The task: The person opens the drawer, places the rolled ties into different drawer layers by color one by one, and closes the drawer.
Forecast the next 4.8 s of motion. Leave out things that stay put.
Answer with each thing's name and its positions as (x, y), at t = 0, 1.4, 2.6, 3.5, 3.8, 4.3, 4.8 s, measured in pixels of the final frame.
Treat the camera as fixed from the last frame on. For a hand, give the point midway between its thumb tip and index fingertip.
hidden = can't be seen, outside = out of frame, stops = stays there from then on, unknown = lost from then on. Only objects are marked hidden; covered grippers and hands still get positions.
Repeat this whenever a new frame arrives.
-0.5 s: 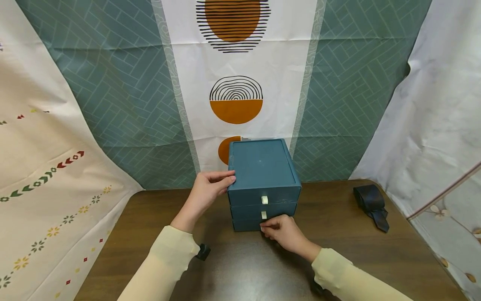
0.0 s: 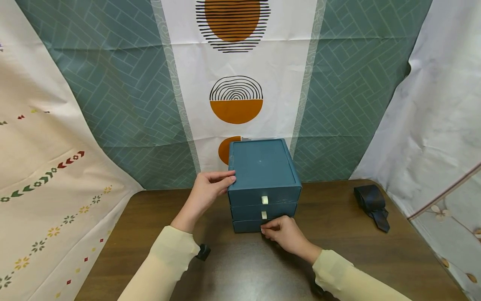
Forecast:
teal drawer with white pull tab: (255, 227) (257, 230) (260, 235) (262, 238) (263, 239) (264, 240) (265, 242)
right hand: (259, 231) (261, 238) (262, 247) (262, 253) (263, 255) (264, 260) (265, 265)

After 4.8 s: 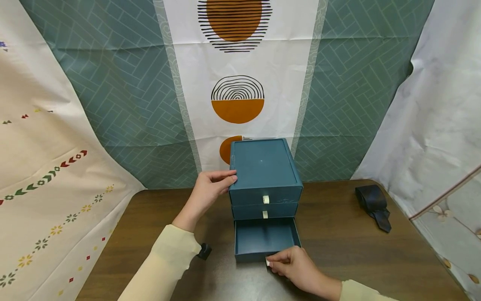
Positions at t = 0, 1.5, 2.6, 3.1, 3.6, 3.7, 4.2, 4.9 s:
rolled dark navy tie: (372, 199) (372, 199) (369, 200) (369, 200) (369, 200) (368, 201) (363, 203) (356, 200)
right hand: (266, 264) (346, 152) (376, 190) unknown

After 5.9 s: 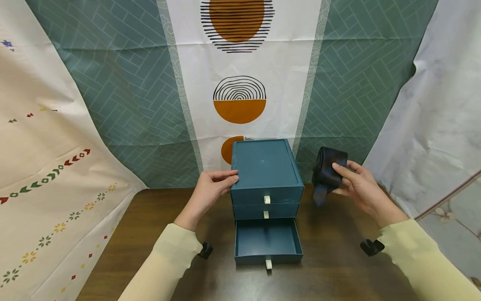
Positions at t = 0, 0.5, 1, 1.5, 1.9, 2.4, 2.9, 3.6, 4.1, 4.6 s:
rolled dark navy tie: (330, 168) (324, 168) (302, 193) (288, 215) (281, 225) (279, 232) (272, 236) (267, 237) stops
right hand: (334, 165) (327, 166) (306, 189) (289, 211) (282, 221) (279, 228) (273, 233) (267, 233) (271, 242) (275, 239)

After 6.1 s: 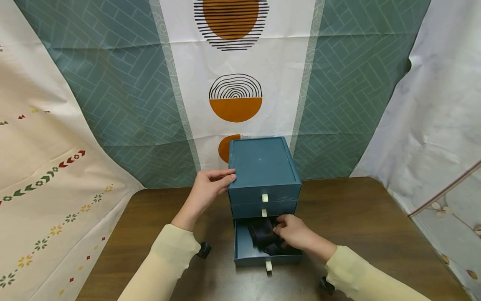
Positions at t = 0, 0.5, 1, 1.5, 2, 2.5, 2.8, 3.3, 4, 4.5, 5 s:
right hand: (273, 226) (270, 236) (270, 254) (268, 264) (264, 267) (264, 269) (264, 269) (265, 268) (266, 266) stops

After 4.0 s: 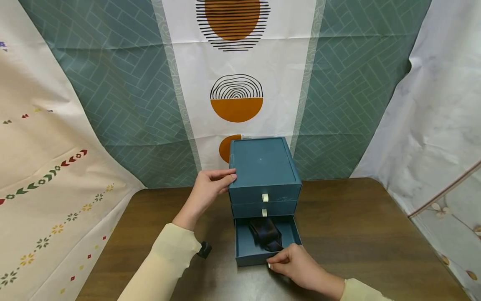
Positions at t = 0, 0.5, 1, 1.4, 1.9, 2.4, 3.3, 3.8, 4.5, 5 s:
teal drawer with white pull tab: (259, 251) (259, 250) (259, 249) (258, 246) (258, 242) (258, 240) (258, 235) (258, 234) (258, 230) (256, 227)
right hand: (266, 266) (266, 265) (266, 263) (266, 260) (265, 255) (265, 253) (264, 245) (263, 243) (262, 238) (262, 233)

